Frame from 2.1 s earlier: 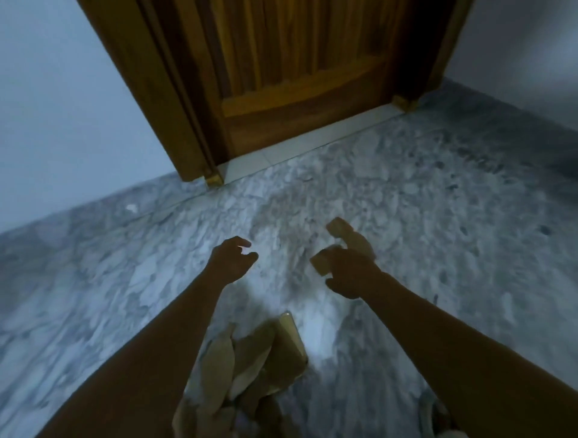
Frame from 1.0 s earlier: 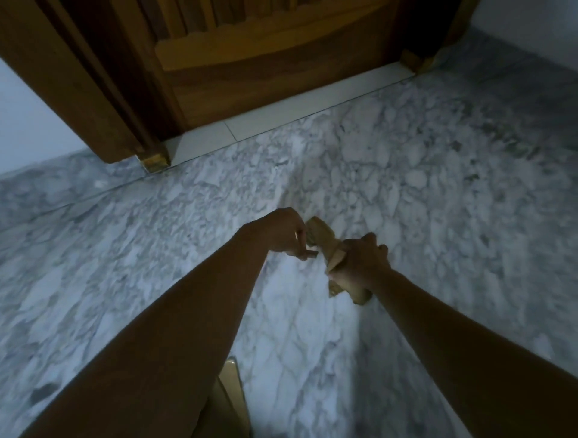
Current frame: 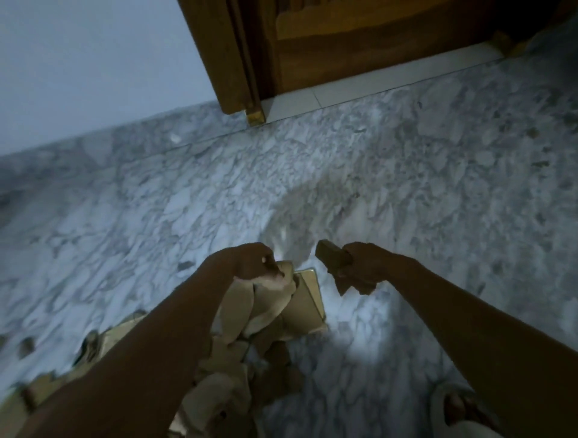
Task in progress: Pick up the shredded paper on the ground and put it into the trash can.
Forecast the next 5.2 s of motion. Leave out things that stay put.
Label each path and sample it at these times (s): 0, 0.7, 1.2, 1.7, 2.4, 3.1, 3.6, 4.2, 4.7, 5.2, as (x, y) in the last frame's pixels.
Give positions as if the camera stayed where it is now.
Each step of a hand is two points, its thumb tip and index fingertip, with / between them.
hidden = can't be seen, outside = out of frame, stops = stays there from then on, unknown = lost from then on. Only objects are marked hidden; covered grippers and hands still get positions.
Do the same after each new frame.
bunch of torn cardboard scraps: (340, 266) (319, 274) (291, 296) (275, 282) (298, 262) (295, 290) (290, 289) (286, 283) (342, 260) (335, 259)
bunch of torn cardboard scraps: (278, 273) (255, 276) (222, 308) (223, 306) (224, 283) (259, 301) (236, 286) (236, 289) (300, 287) (269, 253)
left hand: (281, 275)/(270, 271) (259, 262)/(257, 257) (228, 288)/(219, 280) (223, 310)/(214, 290) (227, 282)/(219, 277) (251, 304)/(255, 289) (243, 300)/(234, 290) (238, 295)/(230, 292) (301, 304)/(296, 287) (277, 254)/(260, 236)
right hand: (338, 274)/(340, 263) (312, 275)/(318, 269) (291, 304)/(310, 289) (266, 295)/(284, 292) (303, 271)/(303, 233) (298, 301)/(310, 284) (283, 298)/(300, 281) (275, 302)/(299, 280) (356, 262)/(357, 250) (333, 275)/(346, 270)

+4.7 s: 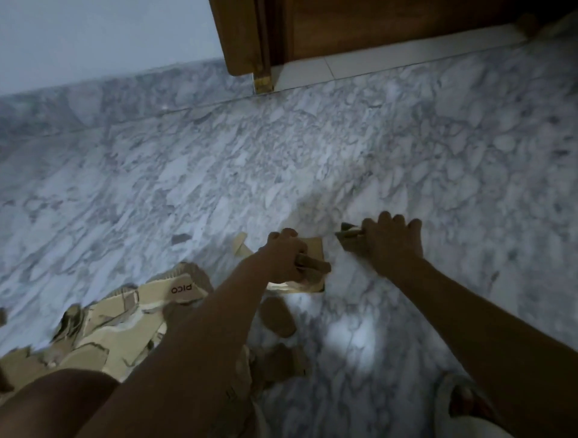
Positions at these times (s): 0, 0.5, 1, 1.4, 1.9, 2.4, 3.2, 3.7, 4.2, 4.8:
bunch of torn cardboard scraps: (352, 239) (347, 237) (264, 313) (273, 309) (305, 305) (299, 359) (340, 338) (253, 429) (199, 400) (275, 391)
bunch of torn cardboard scraps: (305, 266) (276, 226) (229, 295) (230, 289) (220, 344) (246, 319) (247, 314) (152, 380) outside outside
left hand: (306, 284)/(301, 266) (284, 228)/(266, 208) (231, 311)/(224, 293) (234, 304)/(217, 293) (220, 370)/(212, 365) (257, 324)/(244, 314) (250, 312)/(249, 314) (159, 391)/(150, 365) outside outside/(167, 424)
right hand: (368, 242)/(369, 230) (344, 254)/(358, 250) (265, 333)/(273, 307) (286, 318)/(290, 301) (311, 322)/(311, 292) (306, 369)/(287, 336) (344, 349)/(357, 350) outside/(260, 432) (221, 425)/(211, 380) (291, 413)/(267, 358)

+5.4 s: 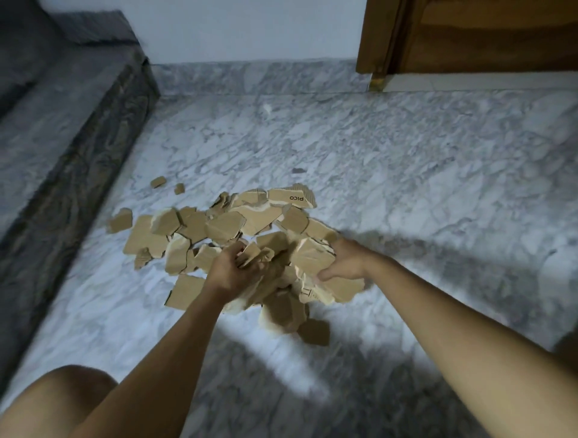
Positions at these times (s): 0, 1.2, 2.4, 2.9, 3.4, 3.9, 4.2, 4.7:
bunch of torn cardboard scraps: (323, 269) (370, 285) (310, 318) (341, 279) (503, 288) hidden hidden hidden
bunch of torn cardboard scraps: (258, 269) (296, 311) (256, 310) (279, 278) (471, 258) hidden hidden hidden
left hand: (262, 266)/(256, 258) (299, 319)/(287, 291) (262, 317)/(257, 304) (281, 275)/(279, 269) (503, 230)/(499, 253) unknown
right hand: (314, 280)/(324, 254) (372, 294)/(376, 268) (323, 322)/(308, 297) (333, 280)/(335, 261) (520, 267)/(515, 266) unknown

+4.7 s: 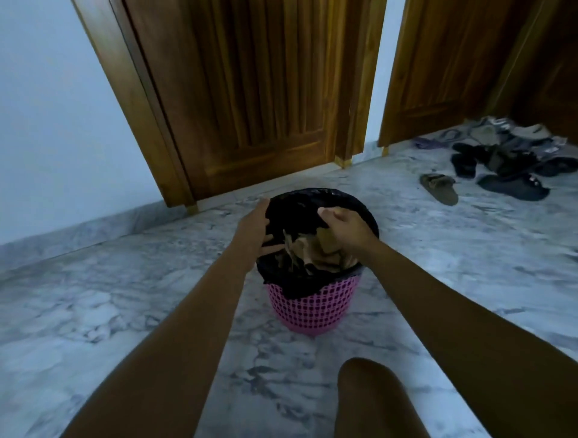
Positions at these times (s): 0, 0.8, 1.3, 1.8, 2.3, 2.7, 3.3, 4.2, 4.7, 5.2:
right hand: (318, 207)/(316, 211) outside unknown

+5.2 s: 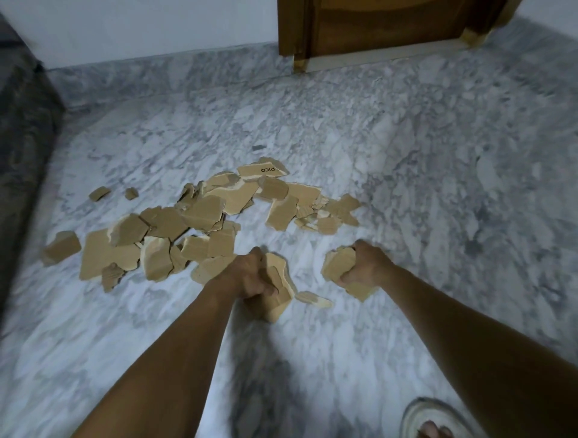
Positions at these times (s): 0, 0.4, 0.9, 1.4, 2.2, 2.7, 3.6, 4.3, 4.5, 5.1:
stack of flat cardboard pieces: (273, 287) (237, 289) (274, 230) (295, 213) (291, 189) (304, 199) (294, 169) (275, 192) (280, 203) (287, 205)
handful of brown cardboard pieces: (347, 273) (306, 296) (338, 231) (349, 214) (355, 238) (346, 251) (338, 238) (340, 209) (323, 203) (348, 215)
left hand: (275, 293)/(263, 265) (239, 291)/(241, 262) (278, 228)/(268, 228) (299, 212)/(286, 198) (296, 190)/(292, 185) (310, 202)/(304, 196) (298, 170)/(288, 154) (270, 206)/(275, 193) (275, 220)/(277, 202) (280, 221)/(283, 200)
right hand: (338, 284)/(349, 256) (306, 312)/(298, 284) (346, 239)/(344, 232) (348, 223)/(343, 215) (347, 243)/(346, 232) (338, 256)/(347, 243) (327, 234)/(339, 225) (324, 208)/(338, 200) (315, 209)/(324, 189) (332, 214)/(348, 209)

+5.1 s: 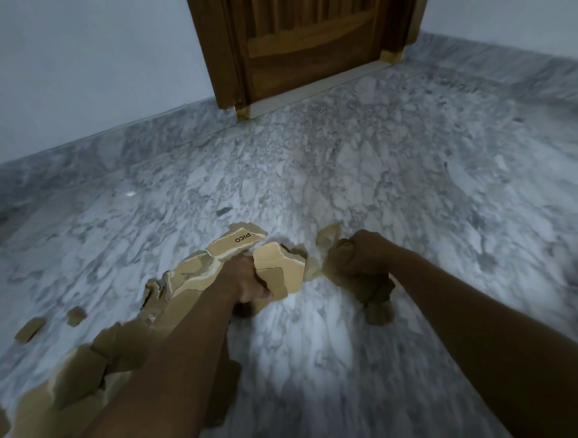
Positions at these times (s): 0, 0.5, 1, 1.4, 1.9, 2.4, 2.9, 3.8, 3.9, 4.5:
stack of flat cardboard pieces: (276, 273) (305, 259) (323, 250) (258, 192) (197, 237) (247, 232) (246, 225) (225, 213) (211, 232) (216, 278)
handful of brown cardboard pieces: (350, 268) (368, 306) (370, 305) (348, 278) (264, 264) (282, 283) (299, 245) (288, 246) (288, 253) (296, 255)
left hand: (273, 296)/(269, 267) (300, 282)/(294, 264) (321, 272)/(310, 246) (276, 204)/(268, 198) (211, 247)/(204, 241) (247, 240)/(242, 235) (255, 233)/(251, 230) (226, 223)/(215, 221) (207, 243)/(195, 238) (209, 298)/(206, 289)
right hand: (333, 273)/(346, 259) (361, 309)/(362, 301) (364, 326)/(358, 294) (339, 289)/(336, 275) (251, 278)/(252, 245) (277, 294)/(283, 260) (292, 249)/(304, 235) (295, 260)/(298, 237) (297, 267)/(299, 243) (305, 265)/(310, 246)

